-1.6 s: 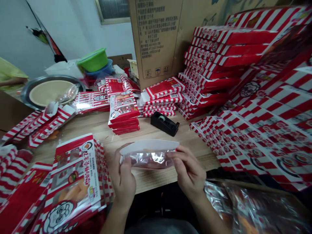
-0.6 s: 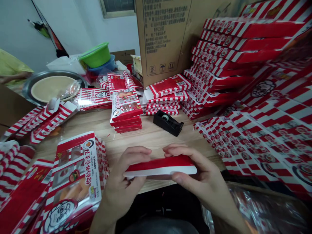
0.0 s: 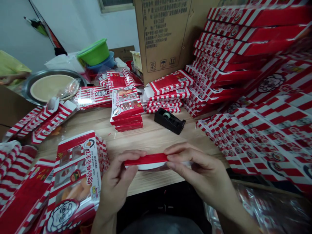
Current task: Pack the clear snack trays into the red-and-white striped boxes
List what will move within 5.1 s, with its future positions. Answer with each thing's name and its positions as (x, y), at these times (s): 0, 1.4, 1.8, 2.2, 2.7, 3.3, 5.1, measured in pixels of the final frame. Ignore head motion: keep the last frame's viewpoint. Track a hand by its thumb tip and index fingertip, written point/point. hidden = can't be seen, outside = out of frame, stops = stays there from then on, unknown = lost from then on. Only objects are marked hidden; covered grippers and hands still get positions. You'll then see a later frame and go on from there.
red-and-white striped snack box: (152, 161) (157, 160) (156, 159) (158, 152) (165, 153) (155, 164) (128, 172)
red-and-white striped snack box: (74, 180) (74, 180) (74, 180) (74, 180) (74, 180) (74, 180) (176, 175)
left hand: (134, 165)/(137, 160) (142, 162)/(139, 164) (141, 161)/(139, 161) (150, 163)/(149, 165) (156, 168)/(162, 160) (140, 188)/(152, 175) (152, 151)/(158, 155)
right hand: (169, 163)/(169, 165) (180, 116)/(180, 120) (184, 121)/(184, 124) (192, 126)/(190, 131) (173, 151)/(186, 129) (157, 167)/(166, 148) (197, 153)/(205, 133)

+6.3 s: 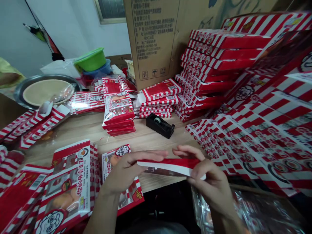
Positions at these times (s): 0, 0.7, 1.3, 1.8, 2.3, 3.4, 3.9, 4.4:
red-and-white striped snack box: (168, 168) (169, 168) (168, 163) (168, 162) (168, 151) (153, 193) (129, 171) (119, 178)
red-and-white striped snack box: (66, 185) (66, 185) (66, 185) (66, 185) (66, 185) (66, 185) (72, 184) (28, 175)
left hand: (152, 165)/(159, 162) (152, 174)/(163, 173) (156, 175)/(165, 174) (156, 172)/(165, 168) (160, 161)/(166, 155) (118, 154)/(120, 148) (73, 170)/(64, 168) (16, 181)/(8, 174)
right hand: (189, 175)/(193, 179) (186, 181)/(180, 171) (173, 121)/(172, 125) (172, 127)/(171, 128) (176, 126)/(176, 127) (160, 162)/(159, 143) (134, 152)/(134, 146) (139, 179)/(126, 186)

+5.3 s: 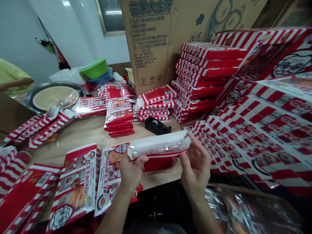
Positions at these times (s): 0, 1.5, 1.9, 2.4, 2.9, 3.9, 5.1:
red-and-white striped snack box: (158, 151) (159, 156) (157, 156) (157, 157) (154, 153) (161, 160) (157, 151)
left hand: (148, 151)/(143, 147) (147, 162)/(154, 159) (139, 162)/(145, 158) (137, 164)/(140, 158) (137, 160)/(142, 157) (146, 165)/(147, 160) (152, 160)/(149, 153)
right hand: (179, 155)/(192, 144) (172, 156)/(170, 153) (176, 164)/(169, 160) (174, 161)/(167, 157) (171, 160)/(169, 158) (167, 122)/(167, 123) (170, 151)/(187, 133)

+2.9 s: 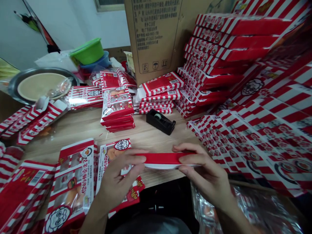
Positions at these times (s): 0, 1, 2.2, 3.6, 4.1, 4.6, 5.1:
red-and-white striped snack box: (162, 160) (170, 168) (167, 158) (115, 170) (61, 176) stops
red-and-white striped snack box: (72, 183) (72, 183) (72, 183) (67, 180) (94, 162) (123, 142) (111, 118)
left hand: (140, 164)/(146, 162) (150, 170)/(152, 165) (158, 165)/(155, 156) (57, 173)/(66, 174) unknown
right hand: (182, 166)/(180, 165) (172, 115)/(171, 117) (182, 157)/(200, 132) (129, 180)/(139, 158) (96, 183)/(95, 159) (139, 168)/(147, 145) (149, 150)/(152, 139)

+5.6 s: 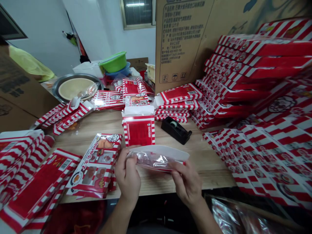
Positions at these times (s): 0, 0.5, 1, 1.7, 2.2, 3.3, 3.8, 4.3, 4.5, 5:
red-and-white striped snack box: (139, 128) (139, 128) (139, 128) (139, 128) (139, 128) (139, 128) (139, 128) (140, 135) (142, 138) (164, 168)
red-and-white striped snack box: (157, 160) (158, 168) (160, 168) (160, 173) (160, 171) (172, 167) (168, 169) (88, 166) stops
left hand: (132, 153)/(136, 152) (140, 164)/(143, 165) (140, 166)/(144, 163) (142, 176)/(147, 175) (142, 175)/(146, 176) (159, 179)/(166, 176) (155, 178)/(156, 162) (87, 137)/(84, 134) (105, 147)/(96, 134) (136, 158)/(141, 145)
right hand: (172, 171)/(167, 166) (185, 168)/(181, 176) (169, 170)/(169, 169) (182, 188)/(171, 180) (185, 129)/(185, 132) (180, 170)/(199, 150) (180, 173)/(191, 153) (150, 143)/(152, 137) (155, 150)/(154, 146) (183, 171)/(178, 164)

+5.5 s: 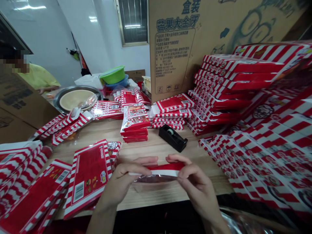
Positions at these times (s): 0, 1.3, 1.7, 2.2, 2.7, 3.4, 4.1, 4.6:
red-and-white striped snack box: (157, 173) (152, 161) (152, 164) (158, 157) (159, 165) (162, 174) (161, 173) (161, 226)
left hand: (143, 171)/(150, 173) (142, 180)/(147, 180) (148, 190)/(145, 168) (142, 163)/(145, 154) (144, 169)/(149, 168) (147, 172)/(150, 174) (148, 172)/(152, 173) (158, 186)/(163, 192)
right hand: (176, 175)/(178, 177) (169, 187)/(160, 185) (166, 190)/(163, 165) (174, 159)/(168, 151) (177, 179)/(172, 172) (181, 134)/(182, 138) (189, 143)/(191, 151) (168, 197)/(176, 193)

